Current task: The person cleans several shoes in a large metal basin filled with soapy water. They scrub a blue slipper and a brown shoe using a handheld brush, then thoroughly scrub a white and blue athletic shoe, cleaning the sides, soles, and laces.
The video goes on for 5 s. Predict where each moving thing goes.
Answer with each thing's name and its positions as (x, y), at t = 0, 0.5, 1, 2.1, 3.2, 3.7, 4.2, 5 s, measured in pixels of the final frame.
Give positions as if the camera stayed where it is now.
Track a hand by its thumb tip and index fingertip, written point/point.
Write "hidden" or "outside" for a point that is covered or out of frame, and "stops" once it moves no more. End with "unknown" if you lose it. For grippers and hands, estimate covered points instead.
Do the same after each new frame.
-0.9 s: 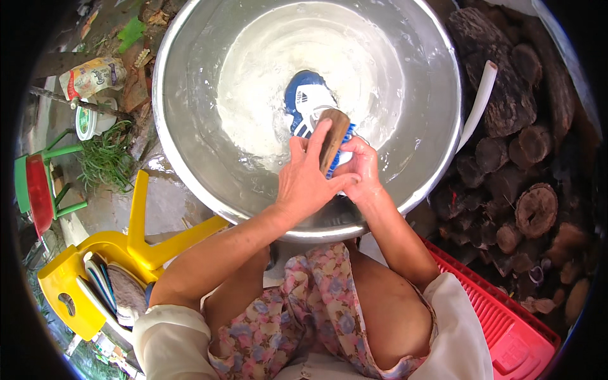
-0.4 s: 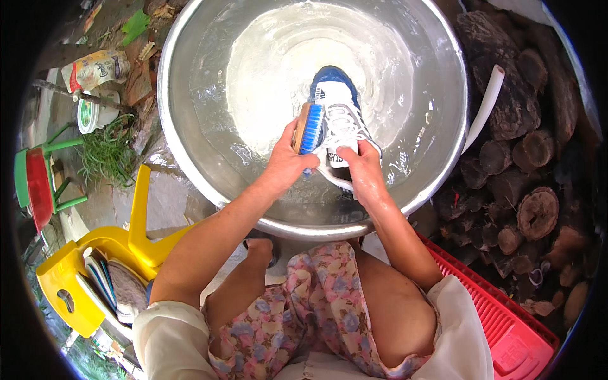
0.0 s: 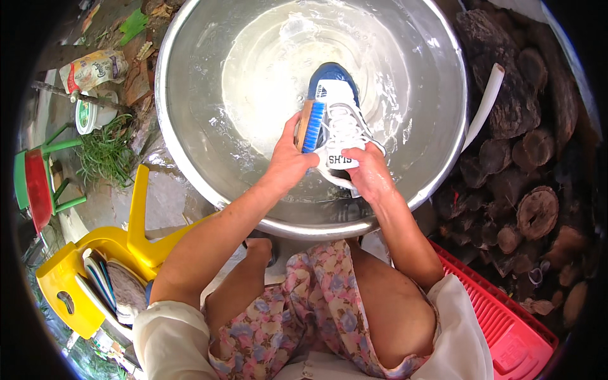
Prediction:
white and blue athletic shoe: (341, 121) (347, 118) (345, 113) (322, 113) (337, 117) (333, 121) (328, 126) (321, 128)
wooden scrub brush with blue bristles: (309, 126) (321, 123) (320, 126) (351, 128) (304, 104) (274, 100) (355, 145) (262, 79)
left hand: (316, 158)/(304, 114) (317, 155)/(309, 106) (328, 155)/(306, 112) (351, 144)/(346, 111) (306, 124)/(297, 99) (279, 104)/(268, 86) (347, 159)/(351, 135) (275, 97)/(269, 74)
right hand: (345, 149)/(341, 134) (356, 152)/(343, 138) (331, 141)/(336, 124) (382, 122)/(347, 109) (370, 118)/(340, 108) (314, 152)/(325, 143) (315, 173)/(314, 155) (345, 135)/(325, 128)

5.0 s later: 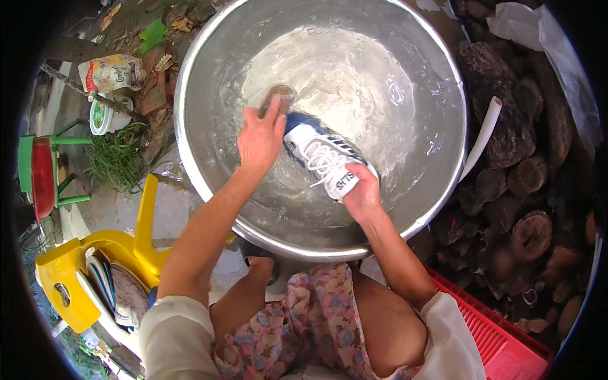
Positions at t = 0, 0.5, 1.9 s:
white and blue athletic shoe: (329, 157) (342, 157) (352, 140)
wooden scrub brush with blue bristles: (276, 105) (335, 144) (346, 166)
left hand: (288, 124)/(283, 101) (328, 157)/(333, 132) (331, 181)/(331, 154)
right hand: (351, 165)/(332, 156) (366, 150)/(348, 146) (358, 152)/(350, 149)

